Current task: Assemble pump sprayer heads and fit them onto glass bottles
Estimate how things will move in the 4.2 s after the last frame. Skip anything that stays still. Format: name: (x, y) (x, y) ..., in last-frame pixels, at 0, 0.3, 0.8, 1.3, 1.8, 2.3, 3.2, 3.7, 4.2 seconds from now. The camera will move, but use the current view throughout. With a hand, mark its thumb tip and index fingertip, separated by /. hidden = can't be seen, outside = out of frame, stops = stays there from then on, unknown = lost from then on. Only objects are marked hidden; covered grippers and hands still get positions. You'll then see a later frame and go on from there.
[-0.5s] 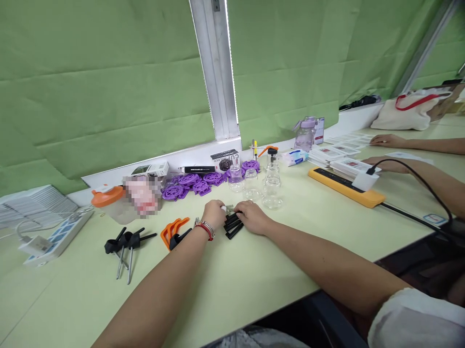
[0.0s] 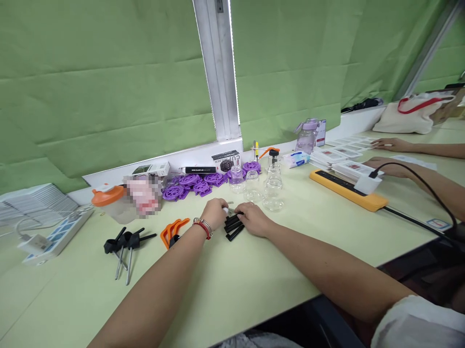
black pump sprayer head: (174, 240) (174, 240) (174, 240) (174, 240) (174, 240) (177, 244) (181, 251) (188, 257) (178, 282)
orange sprayer lever: hidden hidden hidden hidden hidden hidden (187, 270) (184, 258) (193, 266)
left hand: (223, 212)/(228, 208) (218, 207)/(221, 201) (223, 210)/(225, 206) (225, 203)/(230, 196) (228, 211)/(236, 209) (222, 208)/(228, 205) (180, 257)/(177, 255) (186, 263)/(189, 256) (177, 287)/(187, 272)
right hand: (240, 215)/(234, 215) (240, 215)/(234, 213) (241, 214)/(235, 212) (241, 215)/(235, 214) (241, 216)/(235, 211) (240, 216)/(236, 212) (198, 243)/(200, 256) (195, 246)/(198, 253) (199, 226)/(205, 234)

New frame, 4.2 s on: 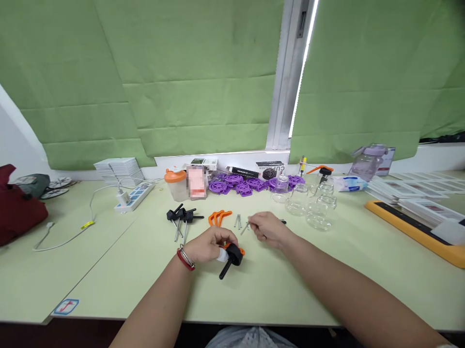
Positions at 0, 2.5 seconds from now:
black pump sprayer head: (232, 255) (153, 217)
orange sprayer lever: (237, 249) (208, 221)
thin metal plunger rod: (245, 228) (230, 221)
left hand: (232, 258)/(239, 251) (156, 224)/(152, 223)

